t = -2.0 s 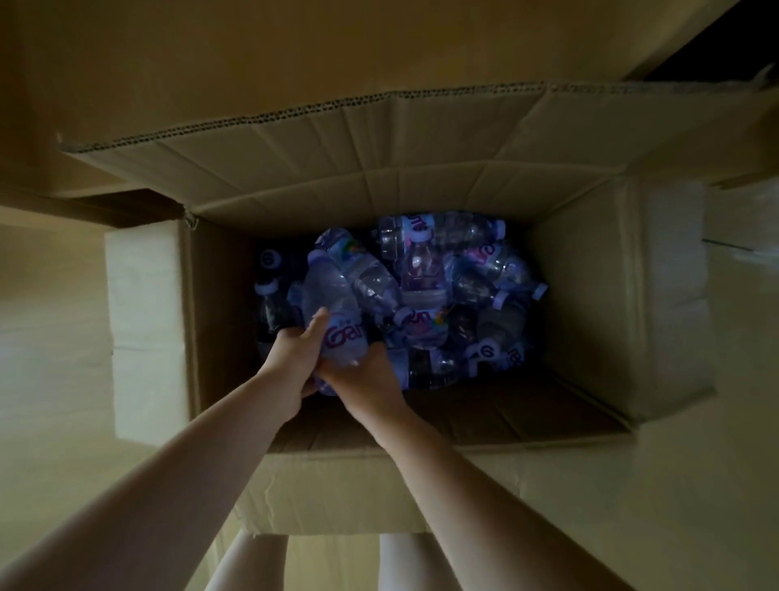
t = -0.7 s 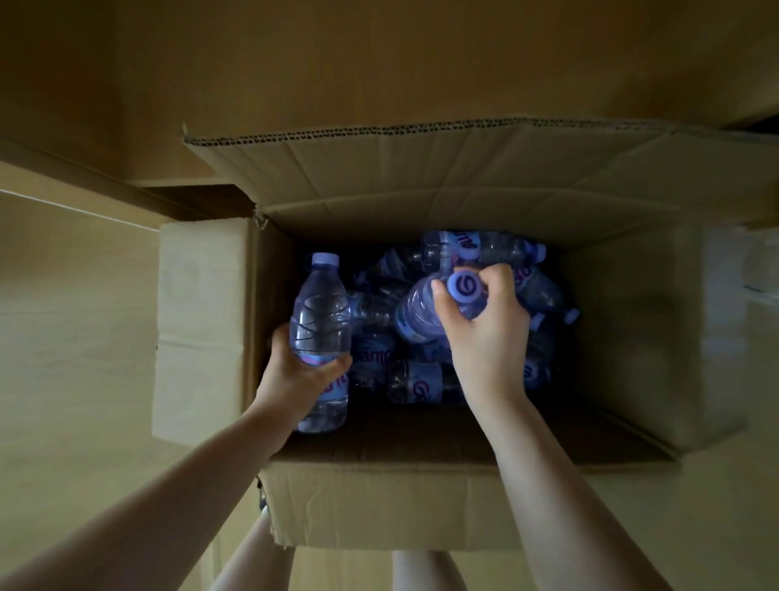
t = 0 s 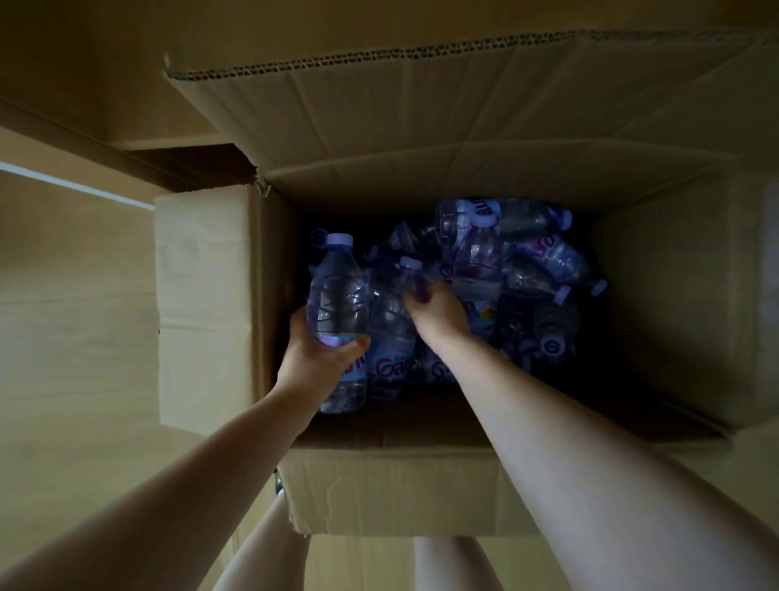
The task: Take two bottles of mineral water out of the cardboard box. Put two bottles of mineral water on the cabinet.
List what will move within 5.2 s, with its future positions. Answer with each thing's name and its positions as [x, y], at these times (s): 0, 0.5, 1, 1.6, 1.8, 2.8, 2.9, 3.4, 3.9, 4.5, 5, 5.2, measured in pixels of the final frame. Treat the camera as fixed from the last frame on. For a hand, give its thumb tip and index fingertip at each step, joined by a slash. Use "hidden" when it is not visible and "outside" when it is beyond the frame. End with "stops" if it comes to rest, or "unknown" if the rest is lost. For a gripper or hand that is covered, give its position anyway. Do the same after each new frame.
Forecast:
clear water bottle with blue cap: [394, 327] [394, 321] [434, 298] hidden hidden hidden hidden hidden hidden hidden hidden hidden
left hand: [367, 335]/[326, 306] [367, 332]/[328, 304] [375, 342]/[333, 290] unknown
right hand: [407, 286]/[417, 297] [361, 330]/[404, 331] [402, 305]/[451, 299] unknown

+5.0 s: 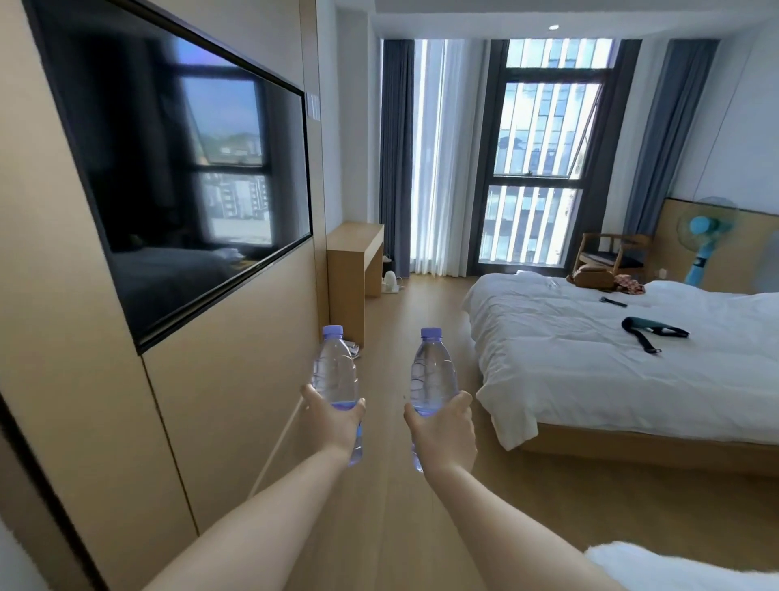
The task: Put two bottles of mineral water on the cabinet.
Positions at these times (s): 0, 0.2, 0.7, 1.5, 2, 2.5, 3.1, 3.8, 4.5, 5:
clear water bottle with blue cap: [337, 394] [348, 326] [390, 280] [394, 240] [393, 228] [391, 215] [367, 210] [344, 216] [336, 225] [331, 227]
clear water bottle with blue cap: [432, 397] [417, 336] [430, 283] [421, 240] [415, 227] [407, 215] [379, 209] [350, 213] [339, 223] [334, 224]
left hand: [361, 395]/[323, 395] [365, 333]/[335, 329] [399, 288]/[378, 281] [400, 247]/[384, 244] [399, 234]/[384, 232] [394, 221]/[382, 220] [368, 218]/[360, 218] [344, 223]/[338, 228] [337, 235]/[332, 235] [334, 236]/[324, 235]
right hand: [407, 400]/[444, 404] [399, 342]/[429, 345] [420, 288]/[439, 290] [414, 246]/[426, 247] [410, 232]/[421, 233] [404, 220]/[410, 221] [374, 215]/[380, 214] [348, 221]/[347, 219] [338, 231]/[336, 231] [335, 233]/[332, 235]

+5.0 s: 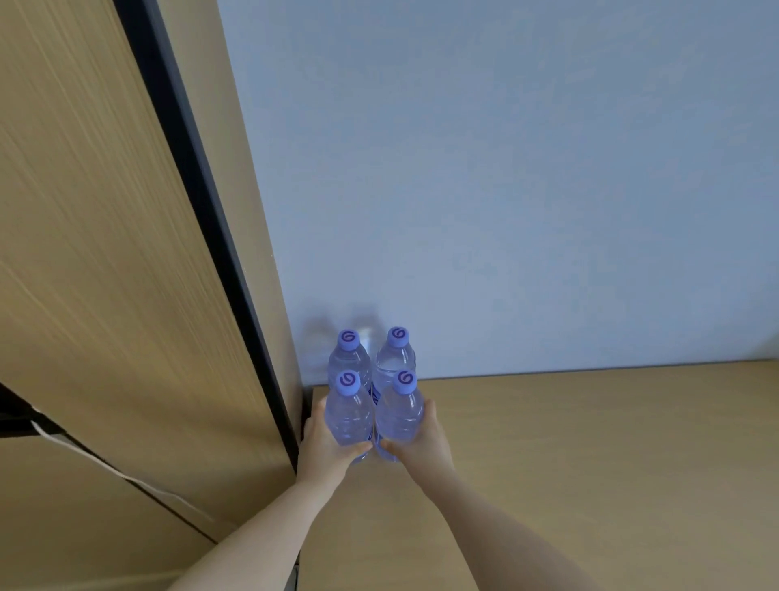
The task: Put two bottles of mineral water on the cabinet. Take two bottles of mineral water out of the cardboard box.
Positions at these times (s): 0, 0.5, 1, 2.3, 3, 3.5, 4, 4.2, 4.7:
clear water bottle with blue cap: [349, 416] [352, 416] [356, 422] [356, 427] [356, 449] hidden hidden hidden hidden
clear water bottle with blue cap: [398, 414] [403, 416] [406, 422] [403, 420] [410, 445] hidden hidden hidden hidden
left hand: [375, 445]/[352, 404] [374, 428]/[348, 398] [373, 436]/[360, 404] [376, 426]/[372, 416] outside outside unknown
right hand: [386, 444]/[396, 427] [384, 428]/[405, 399] [387, 430]/[413, 411] [385, 427]/[411, 416] outside/[264, 579] outside unknown

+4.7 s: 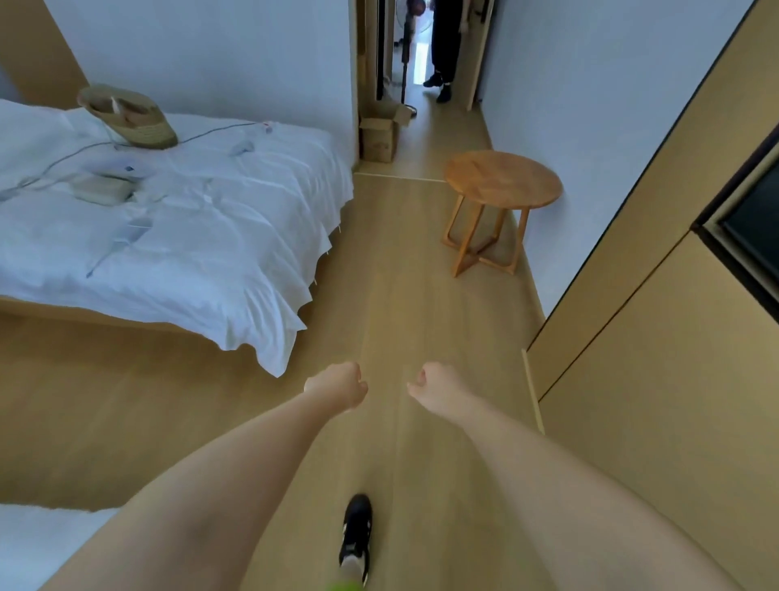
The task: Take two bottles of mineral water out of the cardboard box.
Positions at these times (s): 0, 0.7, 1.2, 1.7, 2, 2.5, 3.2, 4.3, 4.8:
left hand: [359, 379]/[353, 381] [379, 204]/[377, 212] [392, 141]/[392, 146] [382, 101]/[379, 107] [393, 91]/[390, 96] [401, 71]/[399, 76] [408, 54]/[407, 58] [393, 62]/[391, 67] [387, 75]/[386, 80]
right hand: [407, 384]/[421, 389] [415, 205]/[424, 212] [420, 133]/[426, 140] [404, 98]/[409, 105] [410, 91]/[416, 97] [418, 74]/[421, 79] [422, 57]/[425, 62] [405, 60]/[408, 62] [394, 74]/[397, 71]

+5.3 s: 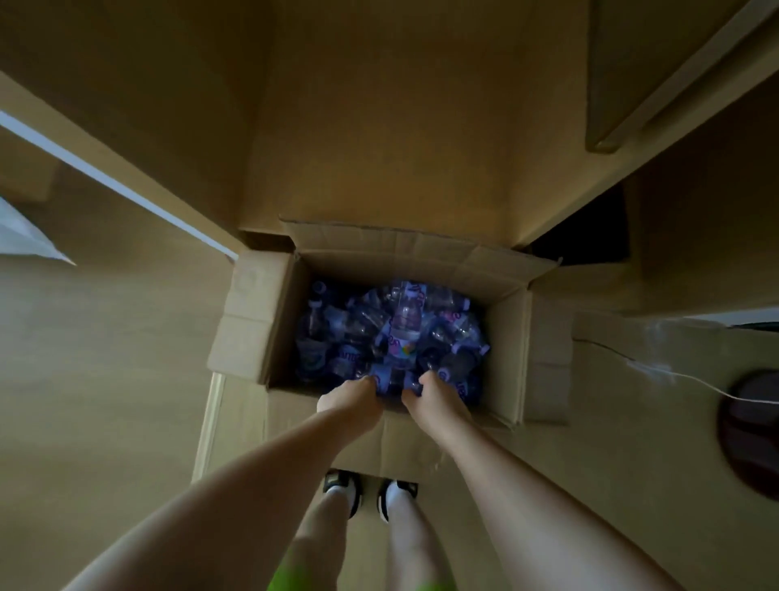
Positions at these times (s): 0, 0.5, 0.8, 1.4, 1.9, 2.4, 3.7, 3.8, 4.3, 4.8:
clear water bottle with pink-patterned label: [405, 324] [405, 324] [406, 326] [392, 336] [390, 349] [381, 341] [368, 346] [369, 344] [368, 344] [330, 341]
clear water bottle with pink-patterned label: hidden [436, 331] [436, 331] [436, 331] [436, 331] [435, 332] [425, 333] [428, 333] [429, 337] [399, 338]
left hand: [375, 394]/[374, 394] [371, 361]/[375, 371] [375, 354]/[381, 359] [388, 318]/[391, 329] [406, 349]/[386, 338] [389, 335]/[370, 330] [381, 340]/[357, 337] [381, 340]/[358, 336] [380, 339]/[358, 334] [350, 335]/[320, 328]
right hand: [405, 386]/[417, 388] [397, 340]/[418, 332] [390, 333]/[419, 331] [387, 341]/[382, 339] [386, 365]/[386, 353] [444, 344]/[453, 341] [422, 322]/[453, 320] [409, 335]/[447, 334] [416, 324]/[431, 346] [376, 338]/[411, 332]

